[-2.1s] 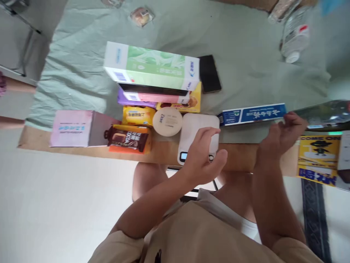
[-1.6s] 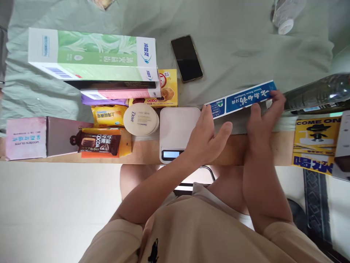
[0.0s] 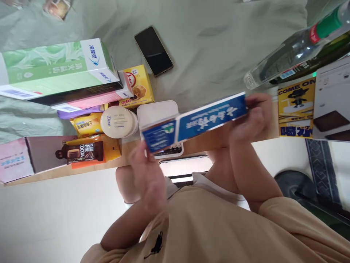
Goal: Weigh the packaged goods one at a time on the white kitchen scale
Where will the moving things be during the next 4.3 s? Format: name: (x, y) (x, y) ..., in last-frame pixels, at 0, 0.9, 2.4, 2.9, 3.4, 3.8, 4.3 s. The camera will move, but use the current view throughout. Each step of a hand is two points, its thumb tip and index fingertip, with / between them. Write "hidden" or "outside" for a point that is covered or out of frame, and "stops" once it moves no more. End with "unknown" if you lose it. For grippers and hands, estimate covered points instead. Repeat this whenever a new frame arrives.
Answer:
blue toothpaste box: (194, 123) (167, 126) (156, 164) (6, 203) (22, 190) (44, 167) (53, 174)
left hand: (149, 175)/(149, 138) (115, 170)/(120, 162) (106, 196)/(115, 181) outside (8, 234)/(43, 222) (31, 197)/(58, 200) unknown
right hand: (257, 108)/(242, 102) (216, 116)/(208, 103) (181, 164)/(181, 145) (77, 202)/(12, 193) (55, 225)/(34, 209) (70, 209)/(62, 190) (157, 188)/(160, 176)

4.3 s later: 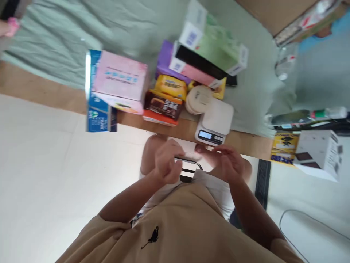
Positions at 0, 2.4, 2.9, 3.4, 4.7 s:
white Super Meal box: (317, 153) (317, 153) (248, 121) (267, 125) (218, 27)
right hand: (220, 155)/(216, 150) (252, 147)/(247, 139) (239, 140)/(236, 131) (256, 146)/(247, 137) (226, 42)/(223, 46)

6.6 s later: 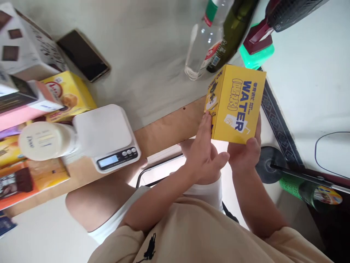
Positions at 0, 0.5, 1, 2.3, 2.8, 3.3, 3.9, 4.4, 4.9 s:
yellow WATER box: (235, 104) (79, 139) (93, 136) (79, 107) outside outside stops
clear bottle with green and red label: (203, 40) (203, 40) (203, 40) (203, 40) (203, 40) (203, 40) (203, 40) (203, 31) (149, 64)
left hand: (239, 152)/(218, 109) (61, 233)/(54, 166) (47, 228)/(38, 183) (98, 254)/(9, 174) outside/(12, 160) outside/(47, 138) (155, 85)/(157, 75) (213, 50)/(200, 34) (159, 89)/(148, 59)

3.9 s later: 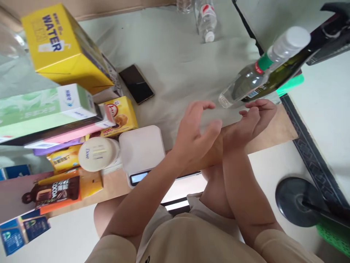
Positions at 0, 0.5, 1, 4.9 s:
clear bottle with green and red label: (254, 75) (252, 70) (215, 99) (74, 186)
left hand: (221, 118)/(216, 108) (261, 86)/(249, 71) (237, 127)/(215, 97) (240, 92)/(247, 100)
right hand: (252, 107)/(251, 101) (252, 94)/(260, 80) (224, 111)/(211, 88) (255, 95)/(283, 82)

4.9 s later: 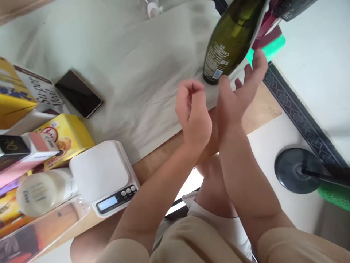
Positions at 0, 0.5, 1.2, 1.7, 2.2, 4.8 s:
dark green pump bottle: (232, 38) (228, 46) (147, 88) (25, 211) (52, 178) outside
right hand: (222, 79)/(250, 55) (198, 76)/(232, 51) (137, 141)/(143, 96) (82, 218)/(41, 195) (77, 237)/(43, 187) outside

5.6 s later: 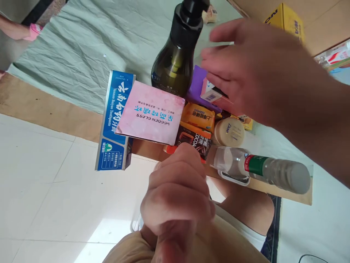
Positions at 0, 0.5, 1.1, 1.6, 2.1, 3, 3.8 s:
clear bottle with green and red label: (249, 164) (252, 161) (261, 165) (343, 159) (310, 150) stops

